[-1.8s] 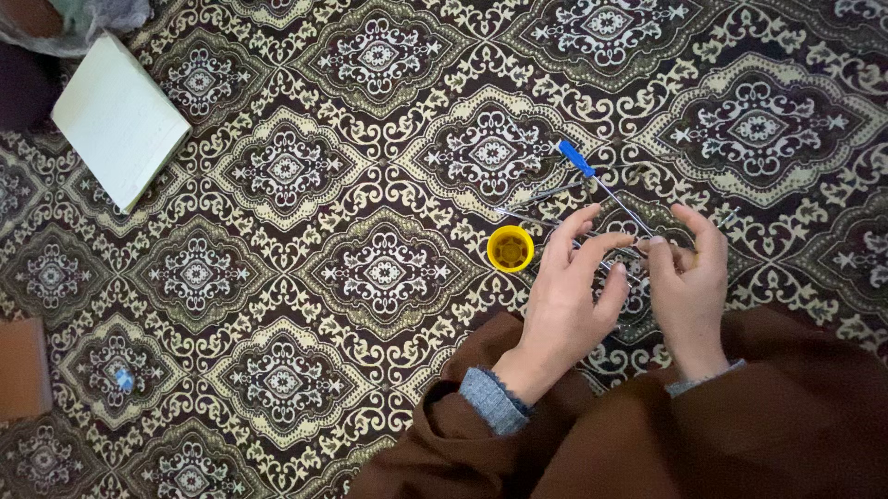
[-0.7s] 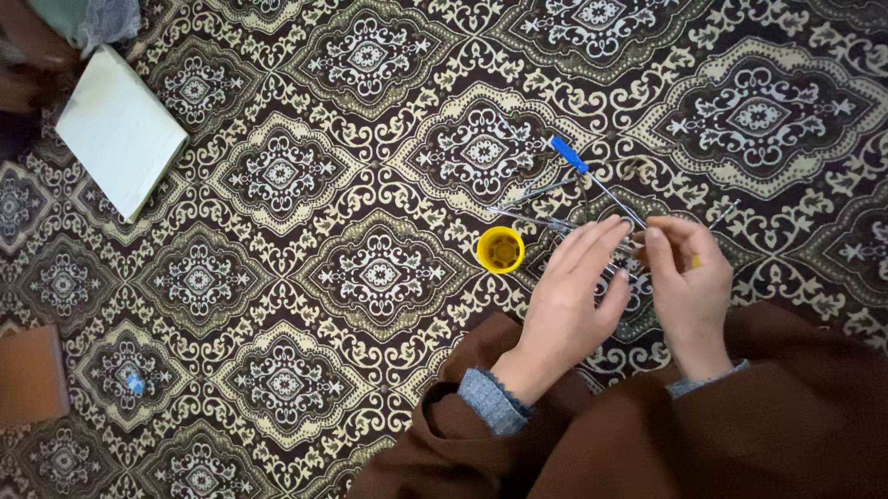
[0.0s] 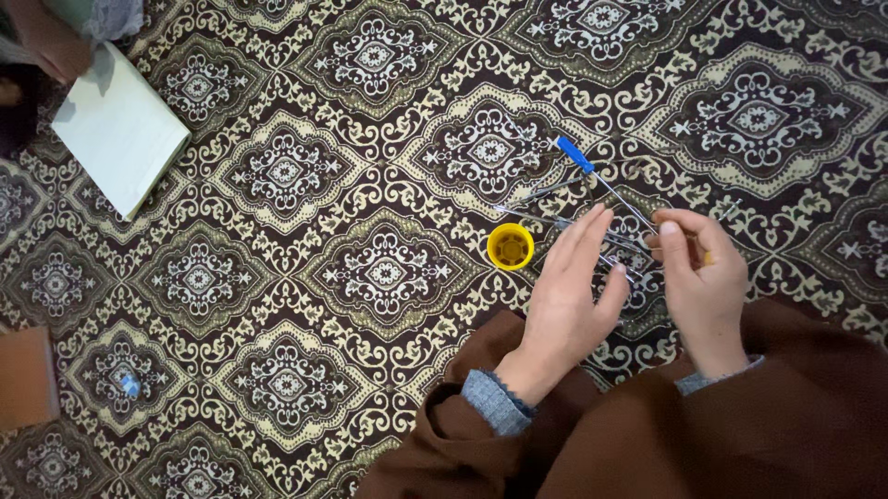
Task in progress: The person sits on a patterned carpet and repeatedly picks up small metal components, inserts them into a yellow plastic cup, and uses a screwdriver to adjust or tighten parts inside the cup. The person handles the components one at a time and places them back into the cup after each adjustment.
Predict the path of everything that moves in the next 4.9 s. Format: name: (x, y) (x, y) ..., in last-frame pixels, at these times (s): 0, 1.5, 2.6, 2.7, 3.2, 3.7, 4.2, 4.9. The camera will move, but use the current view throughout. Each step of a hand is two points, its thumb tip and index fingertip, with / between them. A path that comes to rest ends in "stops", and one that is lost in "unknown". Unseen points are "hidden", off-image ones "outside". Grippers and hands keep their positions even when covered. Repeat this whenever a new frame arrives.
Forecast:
bunch of small metal bits: hidden hidden hidden hidden hidden (611, 263) (617, 286) (589, 292)
left hand: (619, 270)/(605, 210) (620, 327)/(627, 317) (603, 323)/(609, 315) (599, 323)/(605, 315) (586, 315)/(598, 312) (588, 283)/(603, 266) (603, 284)/(619, 282) (575, 299)/(586, 292)
right hand: (668, 227)/(660, 215) (668, 248)/(685, 234) (644, 258)/(657, 255) (648, 250)/(660, 250) (597, 272)/(604, 263) (618, 264)/(622, 261) (633, 298)/(632, 283) (600, 296)/(607, 274)

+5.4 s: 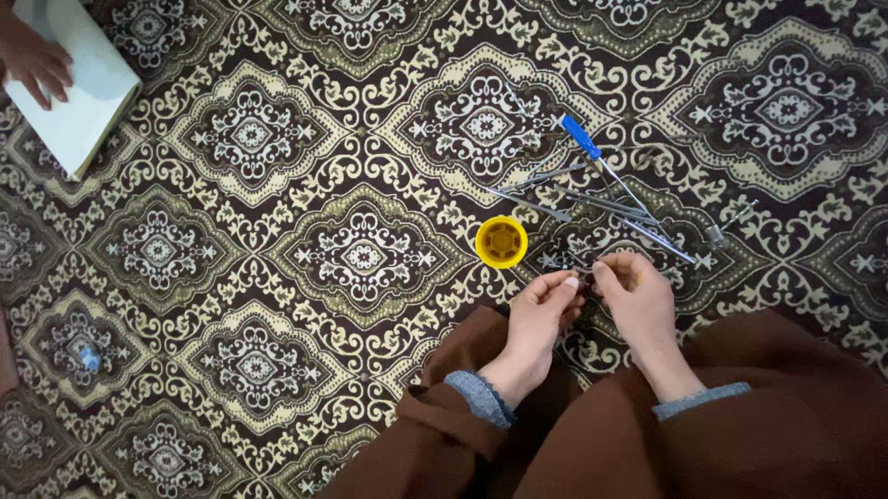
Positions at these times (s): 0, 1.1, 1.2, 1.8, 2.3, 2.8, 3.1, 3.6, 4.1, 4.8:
bunch of small metal bits: (580, 281) hidden hidden hidden (613, 269) (620, 264) (609, 257) (570, 273) (543, 285) (556, 284)
left hand: (570, 283)/(574, 276) (555, 277)/(565, 277) (555, 276)/(567, 277) (567, 276)/(579, 273) (599, 260)/(619, 252) (603, 262)/(625, 255) (615, 266)/(634, 255) (563, 275)/(579, 266) (532, 286)/(546, 278) (524, 262)/(561, 261)
right hand: (598, 266)/(599, 265) (590, 275)/(591, 265) (584, 275)/(588, 263) (615, 258)/(619, 255) (611, 285)/(628, 282) (628, 279)/(638, 274) (624, 275)/(636, 272) (610, 264)/(614, 258) (564, 277)/(582, 263) (575, 288)/(587, 273)

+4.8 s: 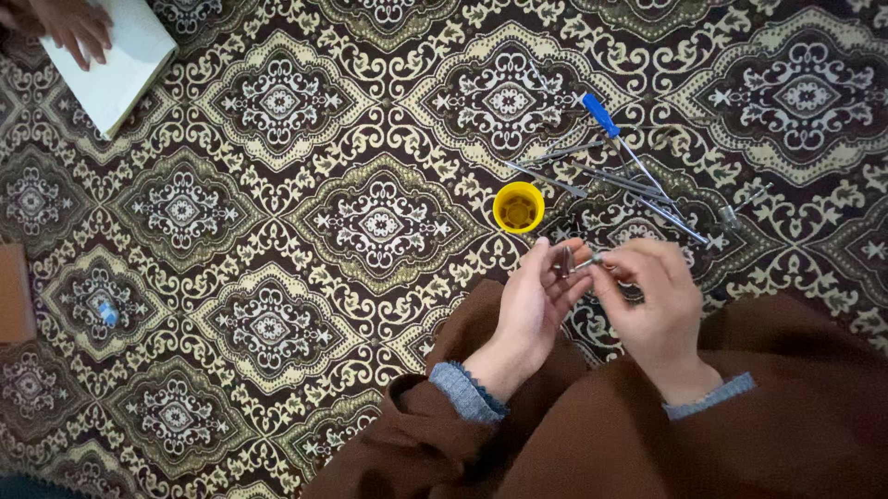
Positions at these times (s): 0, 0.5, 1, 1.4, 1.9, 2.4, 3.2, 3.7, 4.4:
yellow plastic cup with blue base: (519, 208) (519, 208) (519, 208) (519, 208) (519, 208) (519, 208) (595, 296) (596, 293) (608, 270)
dark metal screwdriver shaft: hidden hidden hidden hidden (634, 222) (563, 213) (613, 309) (596, 304) hidden
left hand: (539, 243)/(577, 244) (557, 254)/(589, 255) (581, 269)/(595, 257) (609, 252)/(618, 238) (618, 251)/(623, 213) (533, 240)/(480, 184) (589, 329)/(598, 265) (598, 324)/(594, 262) (617, 288)/(610, 227)
right hand: (591, 270)/(606, 255) (597, 269)/(603, 255) (642, 228)/(643, 219) (637, 223)/(651, 208) (653, 218)/(674, 205) (595, 215)/(622, 204) (637, 328)/(647, 320) (607, 321)/(613, 312) (632, 284)/(640, 275)

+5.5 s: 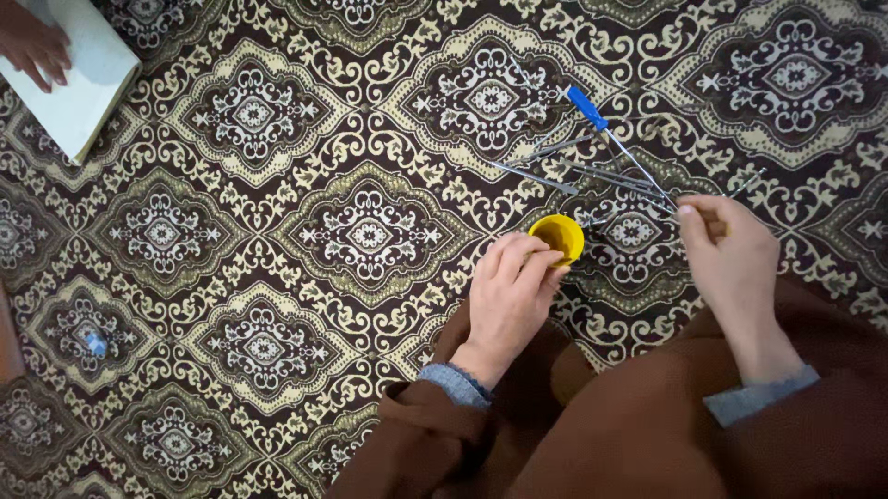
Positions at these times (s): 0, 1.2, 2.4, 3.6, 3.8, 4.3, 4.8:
yellow plastic cup with blue base: (556, 240) (546, 256) (557, 264) (578, 264) (579, 268) (583, 265) (581, 261)
gray metal screwdriver shaft: (616, 177) (616, 177) (616, 177) hidden hidden (618, 267) hidden
left hand: (563, 268)/(553, 255) (553, 286)/(549, 271) (560, 300)/(561, 278) (581, 296)/(586, 278) (576, 299)/(588, 279) (583, 299)/(589, 280) (581, 293)/(592, 273)
right hand: (685, 212)/(686, 204) (670, 256)/(672, 233) (585, 305)/(574, 284) (611, 199)/(626, 158) (658, 232)/(705, 172) (635, 271)/(644, 242) (619, 276)/(598, 249)

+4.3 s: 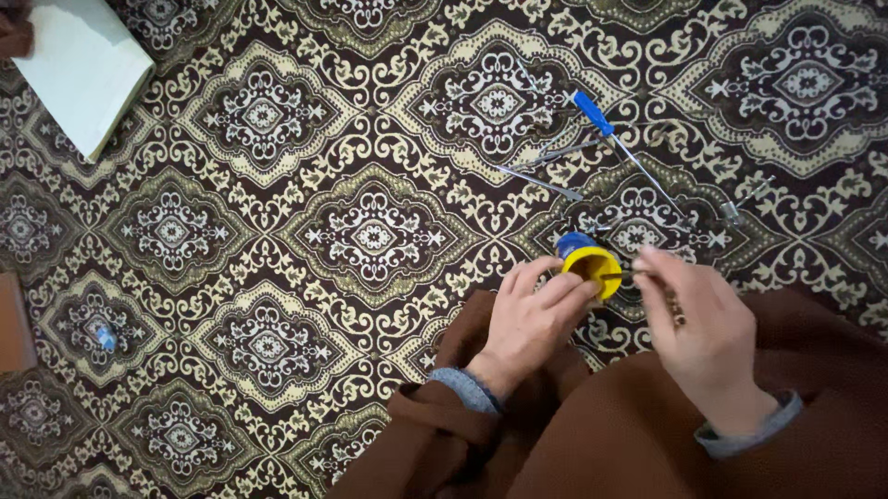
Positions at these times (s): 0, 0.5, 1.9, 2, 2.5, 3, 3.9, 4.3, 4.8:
yellow plastic cup with blue base: (590, 272) (588, 267) (591, 265) (588, 262) (577, 267) (576, 263) (529, 250) (579, 253) (597, 248)
left hand: (589, 306)/(596, 287) (587, 300)/(599, 280) (571, 292)/(583, 279) (573, 288)/(582, 275) (580, 298)/(583, 263) (568, 293)/(579, 282) (536, 284)/(533, 272) (579, 287)/(581, 273) (597, 281)/(600, 268)
right hand: (641, 279)/(651, 250) (625, 284)/(604, 256) (609, 277)/(615, 267) (605, 278)/(609, 266) (598, 297)/(600, 276) (612, 281)/(616, 254) (557, 251)/(544, 226) (613, 236)/(615, 226) (662, 210)/(668, 207)

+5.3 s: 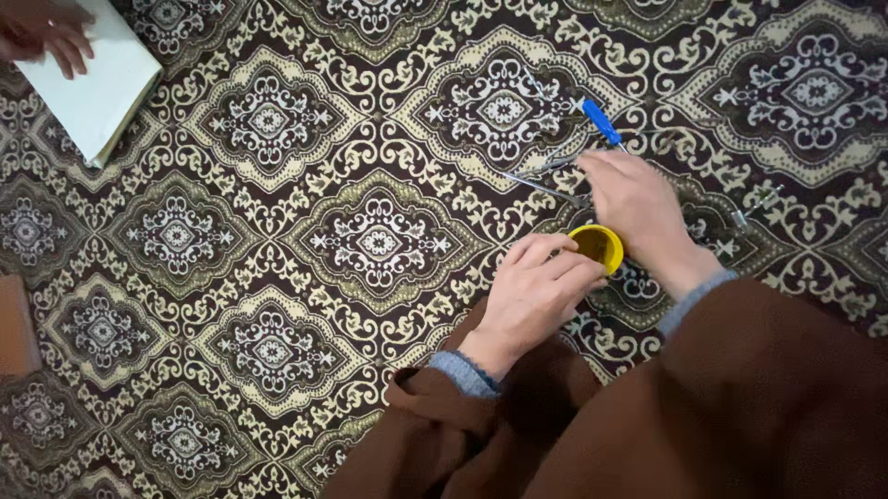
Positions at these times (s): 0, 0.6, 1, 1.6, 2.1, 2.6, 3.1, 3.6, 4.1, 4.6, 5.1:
yellow plastic cup with blue base: (594, 252) (597, 257) (626, 271) (626, 267) (605, 261) (604, 262) (599, 267) (610, 269) (612, 281) (621, 281) (623, 276)
thin metal screwdriver shaft: (569, 162) (609, 190) (644, 212) (644, 212) (644, 212) (658, 242) (674, 278) (633, 278) (633, 271) hidden hidden
left hand: (599, 282)/(598, 270) (594, 290)/(602, 282) (622, 304)/(625, 298) (625, 303)/(631, 289) (600, 294)/(610, 282) (583, 298)/(604, 286) (604, 308)/(600, 291) (603, 307)/(591, 239) (606, 313)/(615, 251) (617, 305)/(631, 249) (617, 308)/(629, 244)
right hand: (596, 180)/(583, 159) (629, 209)/(633, 197) (735, 267)/(740, 258) (751, 226)/(756, 220) (669, 230)/(673, 217) (657, 211)/(666, 201) (672, 287)/(716, 263) (647, 285)/(652, 273) (650, 283)/(656, 271) (652, 281)/(651, 267) (643, 286)/(648, 278)

